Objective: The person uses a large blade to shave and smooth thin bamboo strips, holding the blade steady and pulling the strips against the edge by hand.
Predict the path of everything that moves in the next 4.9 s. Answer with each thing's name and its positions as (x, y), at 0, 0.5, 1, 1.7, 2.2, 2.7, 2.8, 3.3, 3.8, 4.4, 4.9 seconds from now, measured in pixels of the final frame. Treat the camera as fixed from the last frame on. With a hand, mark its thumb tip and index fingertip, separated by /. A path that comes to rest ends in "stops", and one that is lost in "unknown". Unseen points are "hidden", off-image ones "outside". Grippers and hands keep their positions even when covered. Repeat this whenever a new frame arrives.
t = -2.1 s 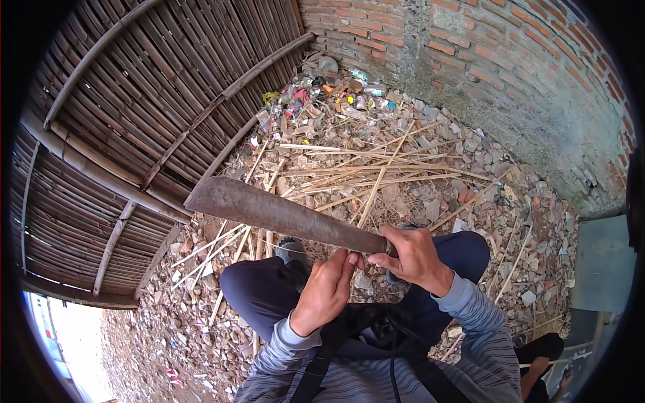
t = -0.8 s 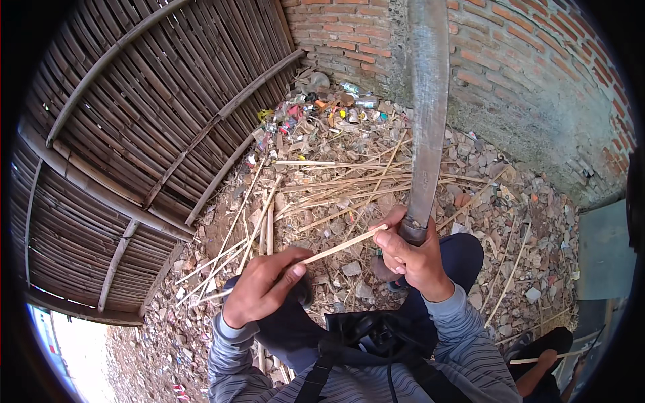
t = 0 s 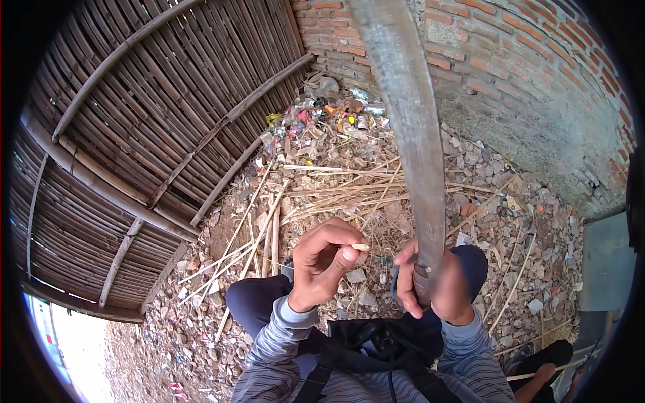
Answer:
large steel machete: (420, 156) (335, 179) (330, 180) (320, 184) (315, 189) (304, 194) (300, 197) (304, 197) (295, 197) stops
thin bamboo strip: (358, 248) (357, 262) (355, 262) (356, 247) (357, 253) (353, 264) (353, 267) hidden hidden hidden hidden
left hand: (360, 250)/(363, 244) (359, 266)/(357, 257) (356, 267)/(356, 256) (353, 253)/(357, 247) (360, 262)/(365, 249) (348, 266)/(355, 252) (348, 268)/(355, 256) (351, 273)/(353, 268) (347, 277)/(354, 270) (345, 282)/(351, 278) unknown
right hand: (453, 269)/(392, 251) (414, 301)/(364, 306) (410, 299)/(363, 305) (406, 284)/(370, 277) (405, 279)/(370, 283) (399, 283)/(362, 282) (398, 285)/(361, 283) (400, 283)/(359, 293) (399, 299)/(357, 289) (397, 305)/(352, 297) (395, 307)/(353, 293)

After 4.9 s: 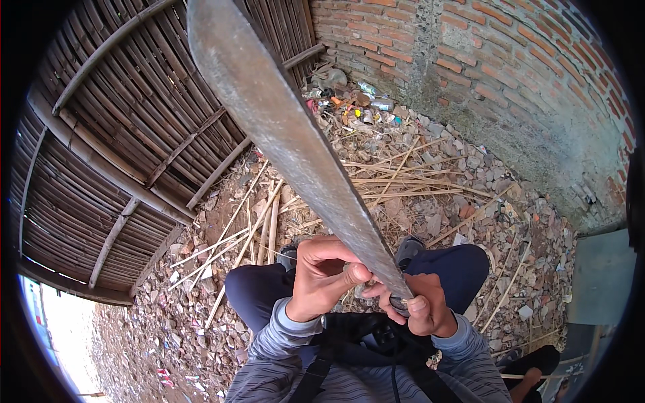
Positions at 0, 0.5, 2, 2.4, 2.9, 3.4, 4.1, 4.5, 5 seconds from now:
large steel machete: (316, 176) (319, 176) (352, 177) (330, 173) (328, 174) (329, 173) (310, 188) (302, 200) (313, 195)
right hand: (416, 297)/(368, 283) (414, 297)/(368, 287) (427, 286)/(371, 300) (423, 299)/(368, 296) (422, 301)/(365, 297) (421, 304)/(365, 298) (426, 300)/(370, 302) (425, 296)/(372, 293) (426, 286)/(379, 302)

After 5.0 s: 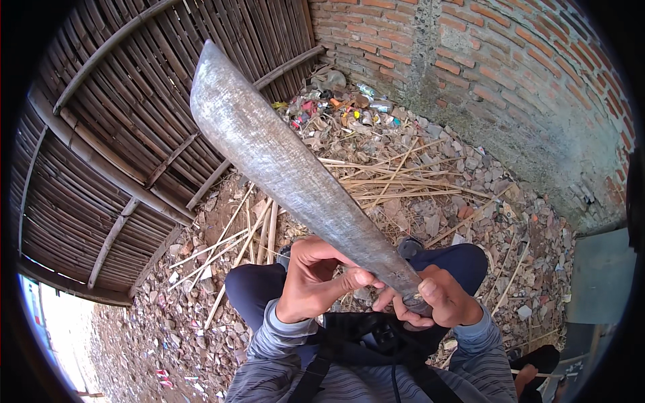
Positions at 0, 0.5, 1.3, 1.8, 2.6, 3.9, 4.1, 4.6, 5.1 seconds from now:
large steel machete: (312, 193) (319, 193) (323, 197) (306, 201) (305, 191) (283, 198) (289, 189) (317, 188) (285, 194)
left hand: (370, 276)/(371, 266) (369, 270)/(370, 263) (373, 260)/(372, 252) (370, 261)/(367, 250) (371, 256)/(368, 250) (353, 255)/(353, 246) stops
right hand: (423, 281)/(377, 298) (424, 272)/(381, 299) (425, 275)/(386, 271) (409, 285)/(390, 247) (409, 275)/(389, 243) (394, 271)/(376, 234) (392, 273)/(372, 235) (394, 261)/(368, 216) (395, 273)/(372, 238)

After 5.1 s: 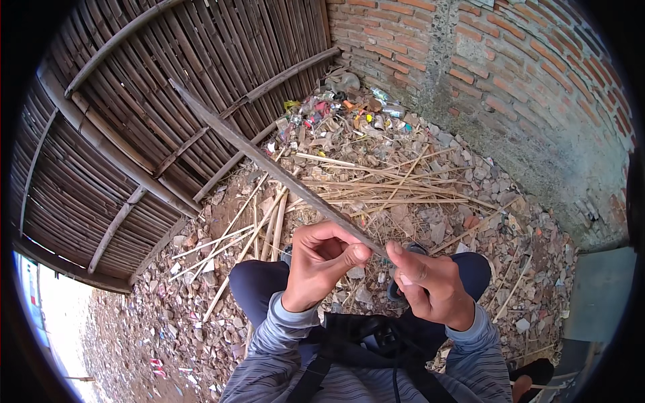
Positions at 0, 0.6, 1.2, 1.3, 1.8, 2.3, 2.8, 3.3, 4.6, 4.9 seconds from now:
large steel machete: (302, 191) (330, 190) (334, 167) (332, 166) (370, 159) (399, 166) (287, 257) (302, 298) (308, 316) (299, 294)
thin bamboo strip: hidden hidden (364, 248) (363, 249) (352, 256) (368, 276) (384, 279) (323, 234) (317, 230) (307, 224)
left hand: (363, 253)/(362, 247) (364, 258)/(361, 249) (361, 255)/(364, 245) (360, 255)/(364, 243) (359, 268)/(359, 251) (375, 282)/(362, 270) (386, 290)/(379, 274) (387, 286)/(360, 268) (367, 310)/(338, 284) (368, 291)/(346, 275)
right hand: (405, 276)/(386, 240) (405, 273)/(383, 225) (402, 276)/(394, 235) (399, 276)/(393, 237) (403, 274)/(407, 212) (425, 287)/(408, 240) (417, 309)/(410, 261) (406, 326)/(408, 262) (401, 331)/(401, 286) (404, 325)/(401, 277)

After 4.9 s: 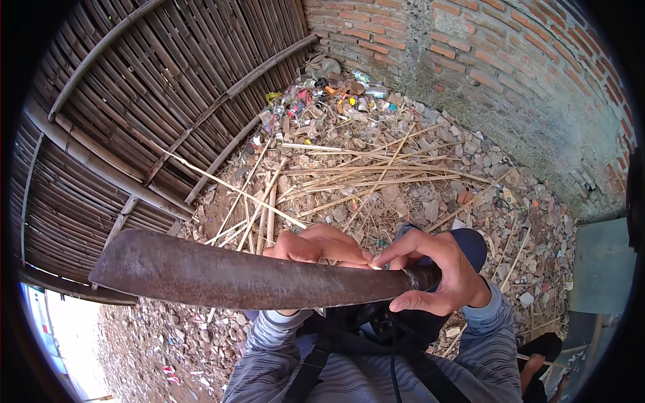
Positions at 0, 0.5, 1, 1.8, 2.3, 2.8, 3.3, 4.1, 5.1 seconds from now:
large steel machete: (277, 284) (276, 207) (281, 196) (311, 166) (326, 160) (355, 160) (333, 161) (262, 197) (257, 205)
thin bamboo strip: (277, 212) (276, 210) (267, 216) (278, 212) (275, 214) (273, 223) (272, 223) stops
left hand: (344, 277)/(324, 261) (365, 256)/(313, 245) (361, 255)/(304, 248) (357, 249)/(300, 244) (356, 244)/(307, 244) (359, 245)/(325, 262) (354, 252)/(317, 272) (357, 264)/(309, 273) (356, 262)/(310, 274)
right hand: (390, 311)/(383, 260) (409, 260)/(377, 252) (402, 262)/(377, 255) (405, 262)/(379, 260) (402, 253)/(380, 255) (407, 232)/(384, 251) (412, 248)/(382, 254) (409, 271)/(375, 260) (406, 274)/(372, 261)

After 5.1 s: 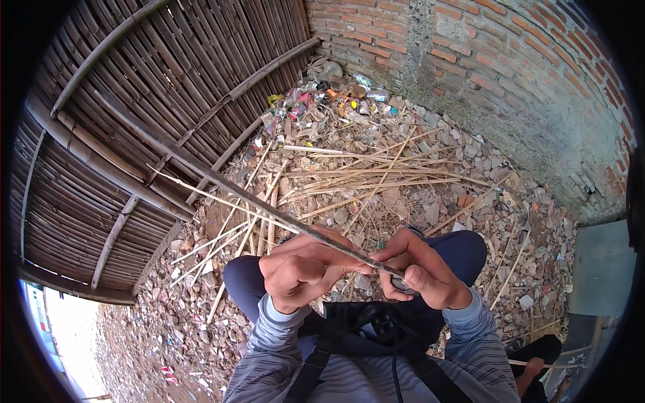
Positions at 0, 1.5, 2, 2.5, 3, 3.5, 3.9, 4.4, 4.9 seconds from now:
large steel machete: (262, 205) (306, 172) (379, 160) (372, 140) (424, 159) (435, 161) (420, 166) (414, 155) (474, 89)
thin bamboo strip: (272, 222) (273, 217) (281, 221) (276, 247) (322, 254) (309, 241) (309, 245) (337, 219) (328, 169)
left hand: (359, 261)/(314, 273) (355, 253)/(315, 263) (369, 250)/(325, 258) (367, 236)/(350, 216) (327, 234)/(319, 223) (348, 262)/(352, 249) (347, 262)/(349, 255) (351, 220)/(358, 214) (330, 177)/(346, 161)
right hand: (408, 272)/(375, 260) (408, 258)/(378, 255) (422, 238)/(371, 240) (417, 229)/(377, 229) (425, 200)/(422, 180) (424, 209)/(430, 186) (413, 213)/(420, 192) (410, 205)/(416, 184) (437, 150)/(440, 132)

